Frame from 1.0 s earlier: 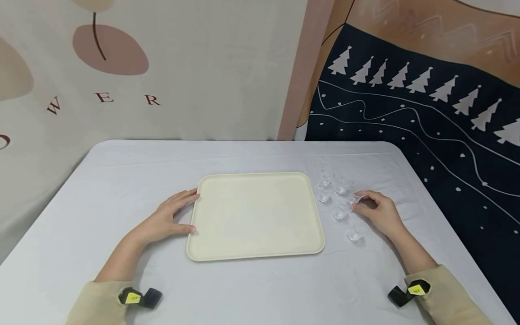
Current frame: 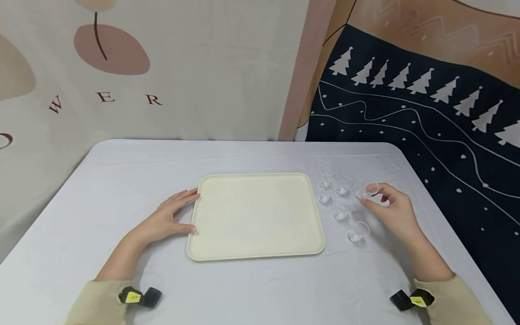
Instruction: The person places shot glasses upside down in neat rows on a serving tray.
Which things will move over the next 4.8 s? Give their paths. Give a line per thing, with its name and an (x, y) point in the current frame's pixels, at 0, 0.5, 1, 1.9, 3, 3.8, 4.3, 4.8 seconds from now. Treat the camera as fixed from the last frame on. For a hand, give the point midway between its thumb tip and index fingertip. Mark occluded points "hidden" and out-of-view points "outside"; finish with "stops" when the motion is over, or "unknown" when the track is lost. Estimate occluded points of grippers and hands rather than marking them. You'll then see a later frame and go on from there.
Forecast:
clear shot glass: (367, 191) (360, 191) (324, 192) (265, 193) (222, 199) (209, 203) stops
right hand: (359, 196) (351, 195) (318, 198) (264, 193) (213, 194) (196, 198) stops

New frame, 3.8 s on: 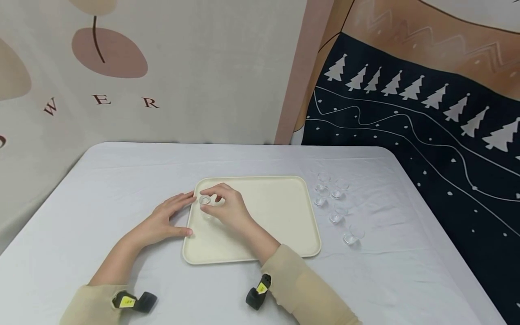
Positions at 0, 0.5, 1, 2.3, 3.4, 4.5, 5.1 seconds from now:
right hand: (193, 200) (190, 204) (193, 203) (261, 202) (334, 216) (345, 234) (341, 239)

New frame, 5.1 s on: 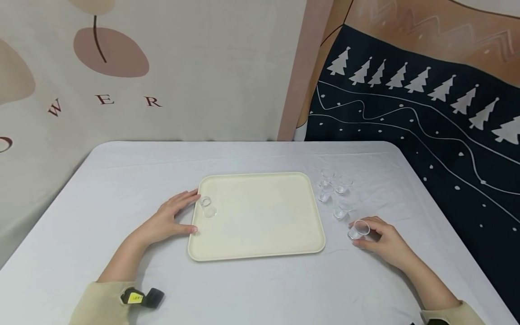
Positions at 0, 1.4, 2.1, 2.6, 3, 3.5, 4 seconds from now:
clear shot glass: (358, 230) (363, 230) (340, 222) (315, 209) (295, 200) (274, 199) (253, 195)
right hand: (345, 236) (348, 236) (328, 229) (306, 215) (291, 204) (273, 200) (252, 192)

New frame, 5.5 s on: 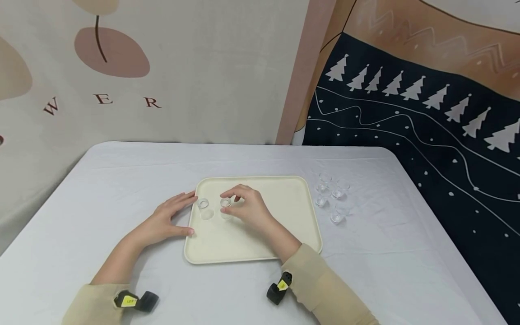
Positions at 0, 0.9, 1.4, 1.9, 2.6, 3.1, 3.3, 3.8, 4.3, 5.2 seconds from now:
right hand: (213, 203) (218, 199) (231, 200) (257, 207) (299, 216) (321, 210) (327, 207) (334, 207) (332, 214) (331, 217)

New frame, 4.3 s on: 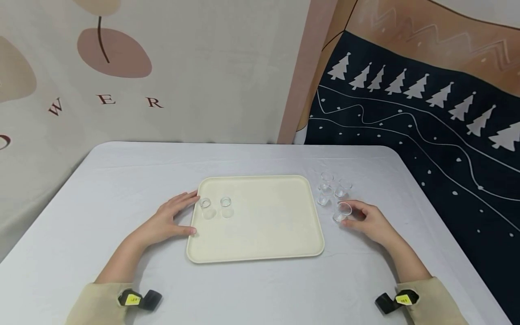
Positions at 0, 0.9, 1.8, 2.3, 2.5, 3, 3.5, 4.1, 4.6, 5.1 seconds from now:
clear shot glass: (342, 212) (342, 213) (341, 211) (333, 211) (327, 210) (318, 209) (303, 201) (281, 198) (261, 198) (248, 203)
right hand: (334, 214) (333, 217) (331, 215) (323, 215) (322, 213) (318, 208) (301, 197) (272, 193) (251, 193) (238, 198)

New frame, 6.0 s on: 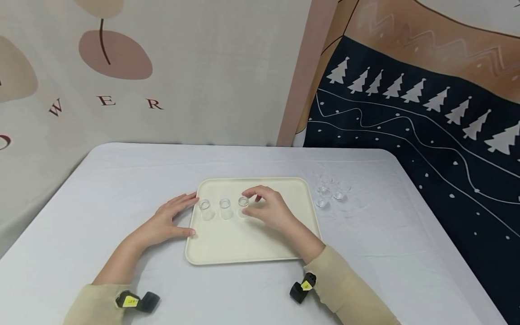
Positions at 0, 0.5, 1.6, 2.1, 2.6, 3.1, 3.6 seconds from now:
right hand: (236, 203) (254, 201) (314, 191) (336, 183) (342, 185) (340, 190) (334, 194)

